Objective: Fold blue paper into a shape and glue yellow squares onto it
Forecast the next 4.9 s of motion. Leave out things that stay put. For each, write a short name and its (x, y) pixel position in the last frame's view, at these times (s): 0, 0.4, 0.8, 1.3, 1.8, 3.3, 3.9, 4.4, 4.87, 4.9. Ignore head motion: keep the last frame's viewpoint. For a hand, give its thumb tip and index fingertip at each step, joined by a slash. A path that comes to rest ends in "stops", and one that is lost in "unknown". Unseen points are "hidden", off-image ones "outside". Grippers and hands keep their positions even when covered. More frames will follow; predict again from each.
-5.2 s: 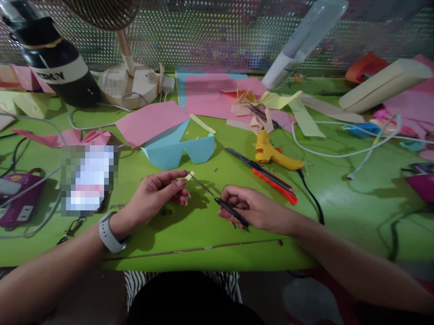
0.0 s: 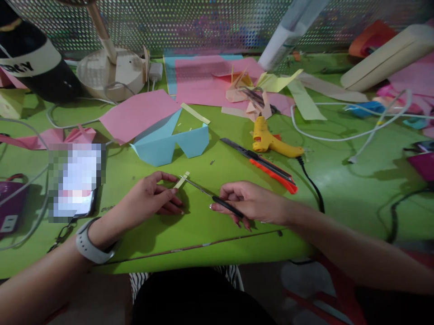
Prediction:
narrow yellow paper strip: (177, 186) (177, 187) (172, 191) stops

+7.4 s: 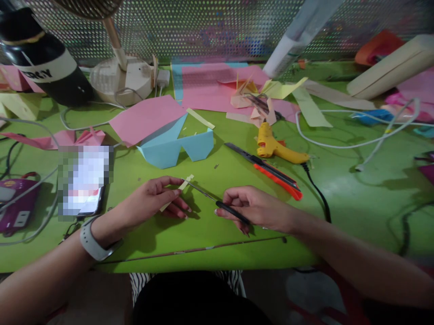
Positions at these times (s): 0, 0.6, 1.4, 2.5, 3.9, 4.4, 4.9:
left hand: (186, 191)/(188, 187) (186, 192)/(188, 187) (186, 192)/(185, 198) (185, 186)/(187, 182) (183, 187)/(183, 192) stops

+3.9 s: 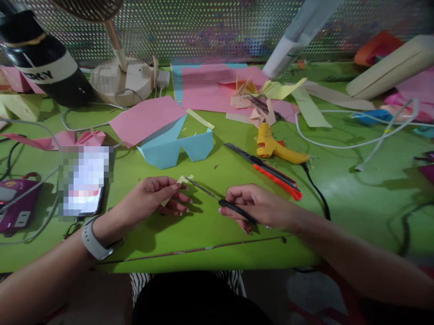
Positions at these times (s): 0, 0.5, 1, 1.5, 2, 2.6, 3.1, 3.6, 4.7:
black-handled scissors: (222, 202) (221, 207) (218, 206) (218, 206) (219, 203) (219, 206) (224, 199) (224, 194) (221, 204)
left hand: (183, 187)/(182, 193) (183, 187)/(184, 193) (185, 187)/(184, 193) (185, 187)/(184, 193) (184, 188)/(184, 195) (186, 192)/(186, 199) (189, 197)/(188, 203) (183, 187)/(186, 191) (184, 188)/(186, 190)

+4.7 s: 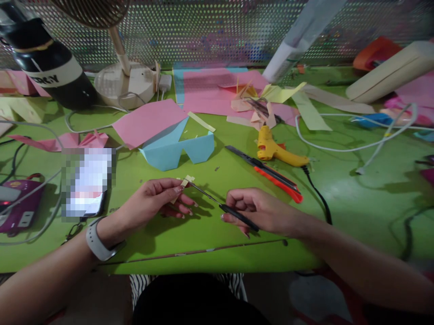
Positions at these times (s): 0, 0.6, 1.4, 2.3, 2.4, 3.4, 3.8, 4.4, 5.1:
black-handled scissors: (222, 206) (222, 206) (222, 207) (221, 208) (228, 197) (239, 119) (230, 117) (227, 125) (227, 125)
narrow yellow paper strip: (180, 188) (180, 187) (180, 188) (179, 194) (178, 189) (199, 106) (204, 110) (206, 118) (206, 118)
metal tweezers: (260, 108) (260, 108) (260, 108) (260, 108) (260, 108) (260, 108) (260, 108) (264, 94) (272, 113)
left hand: (186, 190)/(188, 192) (185, 189)/(186, 192) (185, 189)/(186, 192) (188, 196)/(186, 204) (185, 191)/(185, 197) (208, 100)/(206, 103) (210, 105)/(209, 105) (179, 142)/(179, 138) (145, 164)/(150, 156)
right hand: (215, 224)/(233, 217) (215, 225)/(233, 217) (215, 224)/(232, 217) (216, 224)/(233, 217) (222, 214)/(237, 208) (234, 122)/(243, 130) (228, 123)/(236, 128) (263, 96)/(267, 95) (266, 104)/(259, 100)

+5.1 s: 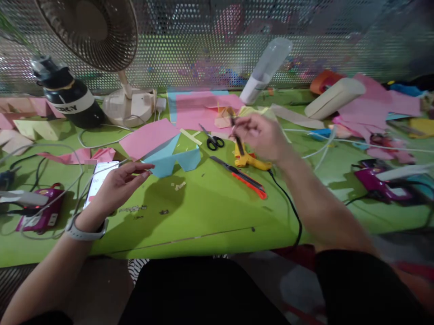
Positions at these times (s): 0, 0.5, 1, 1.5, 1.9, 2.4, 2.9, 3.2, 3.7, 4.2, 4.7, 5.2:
yellow hot glue gun: (248, 160) (248, 160) (248, 160) (261, 154) (257, 153) (185, 182) (185, 182) (185, 183) (185, 183) (185, 184) (233, 151) (236, 153)
metal tweezers: (237, 137) (210, 192) (214, 196) stops
left hand: (150, 174)/(153, 168) (149, 172)/(151, 165) (155, 172)/(154, 165) (156, 171)/(153, 165) (158, 176)/(155, 166) (160, 181)/(159, 175) (161, 184)/(161, 177) (161, 184)/(161, 178) (161, 184)/(161, 179) (162, 185)/(162, 179) (158, 181)/(155, 171) (157, 177)/(153, 166)
right hand: (233, 131)/(229, 127) (216, 189)/(212, 186) (251, 168)/(247, 157) (262, 165)/(262, 155) (242, 162)/(243, 163) (178, 200)/(188, 194) (177, 200)/(186, 195) (177, 201)/(186, 195) (178, 201)/(190, 196) (177, 201)/(192, 196) (224, 165)/(236, 161) (228, 182)/(229, 169)

